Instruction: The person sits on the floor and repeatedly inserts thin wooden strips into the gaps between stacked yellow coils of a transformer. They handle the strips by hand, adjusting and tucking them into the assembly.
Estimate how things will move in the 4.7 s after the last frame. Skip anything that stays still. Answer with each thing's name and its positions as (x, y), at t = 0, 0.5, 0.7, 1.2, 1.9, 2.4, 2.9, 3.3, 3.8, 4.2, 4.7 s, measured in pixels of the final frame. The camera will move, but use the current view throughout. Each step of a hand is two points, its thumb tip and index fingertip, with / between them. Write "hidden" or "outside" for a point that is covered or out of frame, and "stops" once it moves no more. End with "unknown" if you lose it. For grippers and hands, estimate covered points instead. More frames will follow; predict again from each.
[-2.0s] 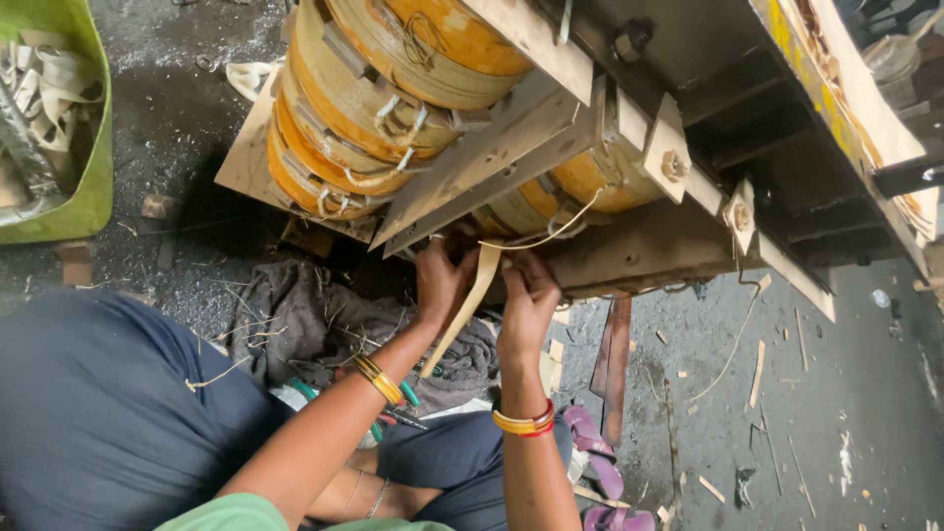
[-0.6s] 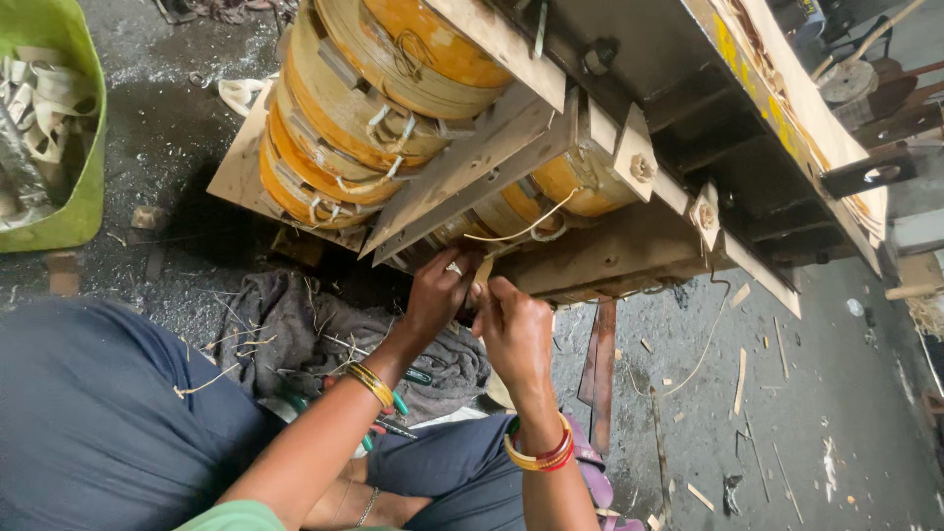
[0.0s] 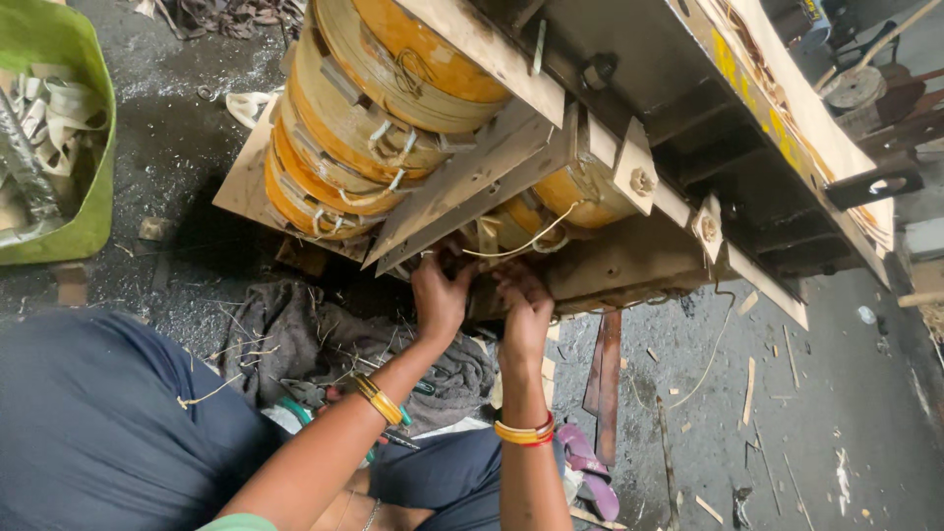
narrow tan paper strip: (488, 242) (488, 277) (505, 286) (494, 285) (479, 265) (499, 291) (488, 279) (488, 248) (485, 236) (489, 266) (501, 277)
left hand: (473, 262)/(459, 255) (475, 269)/(481, 255) (482, 268)/(483, 256) (476, 276)/(482, 260) (479, 265)/(479, 251) (484, 270)/(484, 258) (478, 280)/(480, 264) (483, 260)/(473, 258) (480, 256)/(468, 249) (487, 261)/(489, 250) (485, 257)/(484, 247)
right hand: (507, 281)/(507, 258) (503, 292)/(509, 268) (500, 302)/(514, 297) (492, 298)/(498, 303) (491, 291)/(501, 255) (497, 308)/(512, 303) (481, 293)/(495, 312) (503, 276)/(506, 261) (489, 282)/(495, 248) (499, 275)/(504, 253) (504, 301)/(512, 316)

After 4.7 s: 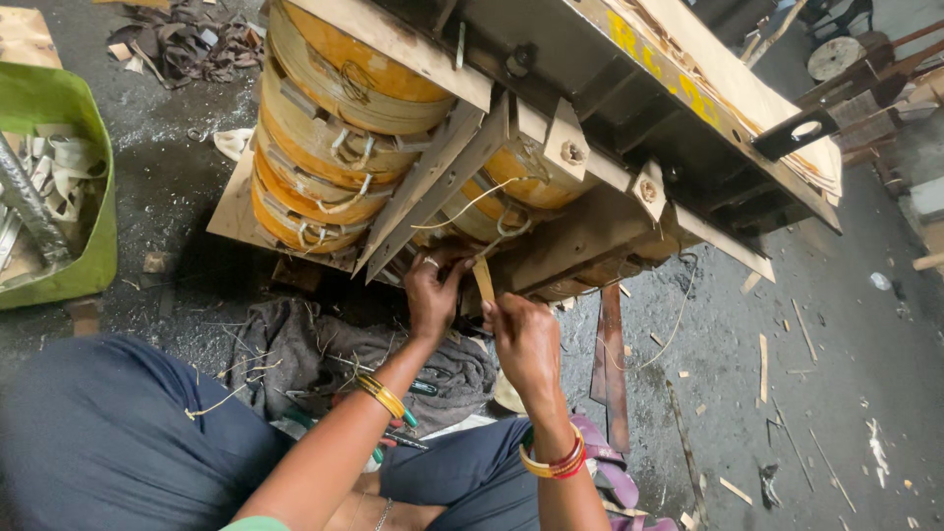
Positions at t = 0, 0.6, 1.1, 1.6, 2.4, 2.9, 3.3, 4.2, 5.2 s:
narrow tan paper strip: (484, 280) (480, 256) (486, 265) (500, 284) (472, 248) (485, 270) (492, 281) (464, 265) (478, 276)
right hand: (486, 302)/(497, 317) (498, 268)/(496, 254) (496, 284)/(502, 273) (508, 310)/(513, 310) (491, 283)/(491, 255) (494, 279)/(499, 264) (499, 298)/(507, 284) (497, 272)/(500, 262) (482, 289)/(490, 283)

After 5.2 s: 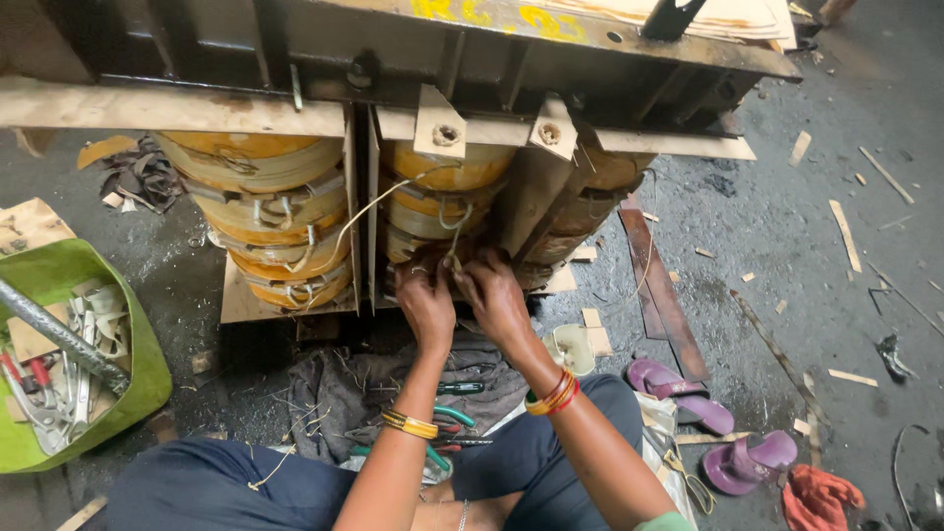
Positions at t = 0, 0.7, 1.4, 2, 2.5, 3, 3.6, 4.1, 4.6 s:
narrow tan paper strip: (450, 265) (444, 260) (442, 268) (438, 272) (436, 264) (440, 283) (455, 267) (448, 266) (431, 273)
left hand: (444, 261)/(442, 256) (438, 272)/(438, 267) (440, 272)/(434, 266) (435, 282)/(430, 271) (434, 273)/(419, 271) (435, 279)/(432, 270) (440, 268)/(439, 257) (437, 267)/(440, 255) (437, 272)/(446, 253)
right hand: (457, 277)/(464, 268) (457, 264)/(463, 254) (454, 267)/(453, 255) (433, 293)/(435, 289) (442, 269)/(452, 258) (461, 298)/(461, 282) (562, 355)/(576, 339) (557, 374)/(564, 344) (457, 307)/(434, 296)

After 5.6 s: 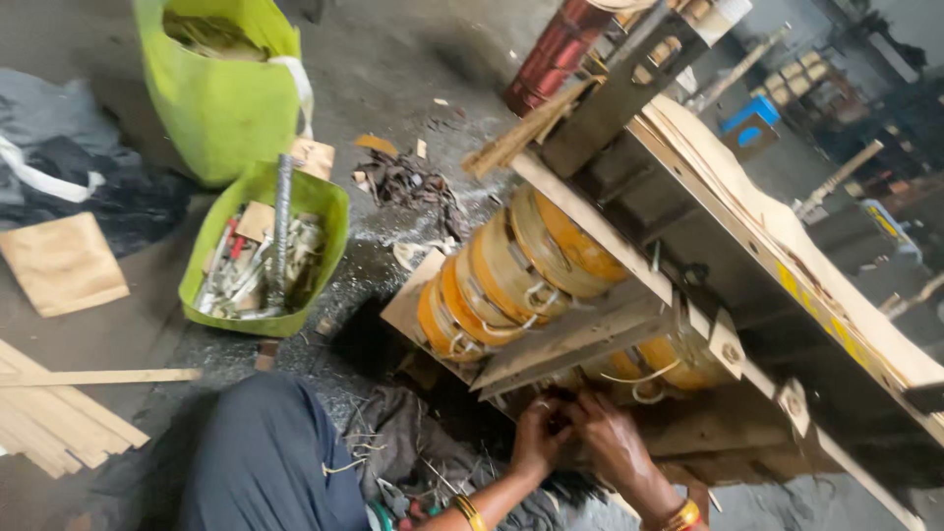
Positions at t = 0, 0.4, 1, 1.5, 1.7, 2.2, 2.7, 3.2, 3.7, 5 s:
long tan paper sheet: (760, 214) (760, 214) (760, 214) (760, 214) (760, 214) hidden hidden hidden hidden (762, 265)
left hand: (572, 429)/(566, 412) (570, 415)/(568, 411) (571, 416)/(563, 403) (560, 422)/(574, 409) (564, 424)/(572, 407) (553, 408)/(554, 396) (568, 406)/(565, 406) (544, 404)/(552, 387) outside (778, 283)/(781, 267)
right hand: (589, 438)/(569, 412) (592, 437)/(572, 403) (600, 458)/(589, 413) (592, 469)/(584, 412) (597, 457)/(584, 412) (572, 422)/(581, 413) (624, 491)/(636, 467) outside outside outside

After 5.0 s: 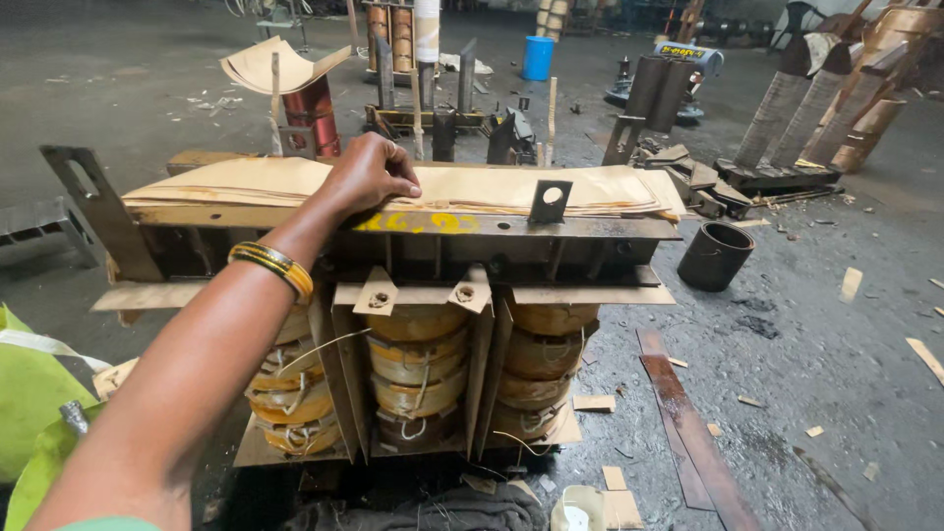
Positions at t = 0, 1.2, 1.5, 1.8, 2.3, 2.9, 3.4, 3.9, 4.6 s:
long tan paper sheet: (428, 183) (349, 184) (350, 182) (360, 187) (363, 181) (385, 169) (239, 414) outside outside
left hand: (416, 195)/(413, 181) (435, 206)/(440, 177) (442, 204)/(440, 167) (449, 205)/(444, 170) (459, 212)/(438, 134) (433, 200)/(414, 94) (107, 407)/(166, 374) outside outside
right hand: (506, 513)/(498, 499) (587, 205)/(581, 197) (565, 197)/(598, 189) (559, 198)/(590, 206) (589, 132)/(609, 100) (688, 85)/(672, 62) (702, 485)/(694, 466) outside outside

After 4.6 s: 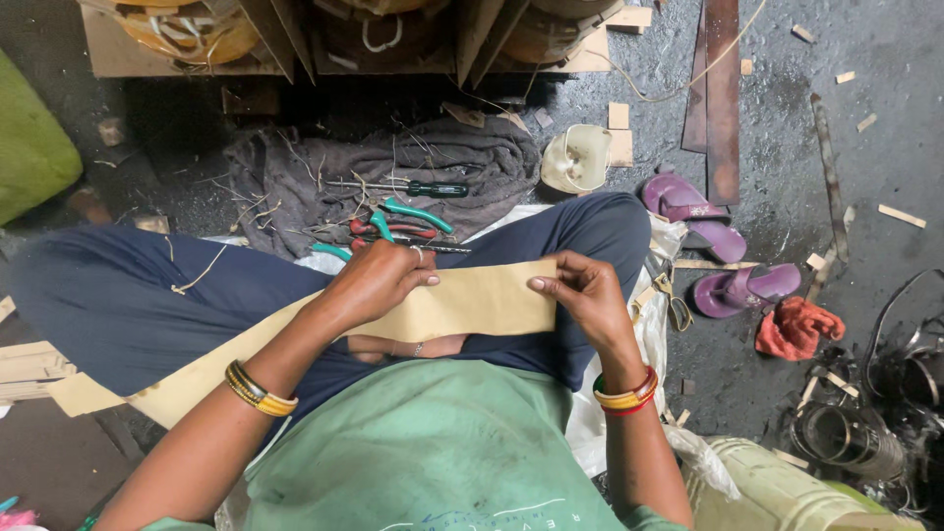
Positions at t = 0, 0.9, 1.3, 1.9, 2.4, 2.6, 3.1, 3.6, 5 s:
long tan paper sheet: (280, 336) (324, 313) stops
left hand: (435, 279)/(429, 274) (518, 252)/(518, 222) (554, 240)/(554, 235) (526, 231)/(547, 237) (552, 250)/(554, 237) (548, 253)/(555, 227) (542, 245)/(544, 239) (524, 242)/(538, 246) (538, 276)/(521, 264)
right hand: (536, 280)/(535, 272) (621, 267)/(616, 267) (627, 267)/(624, 264) (611, 289)/(611, 281) (605, 278)/(621, 266) (608, 278)/(626, 260) (615, 281)/(616, 279) (618, 283)/(611, 278) (561, 194)/(601, 149)

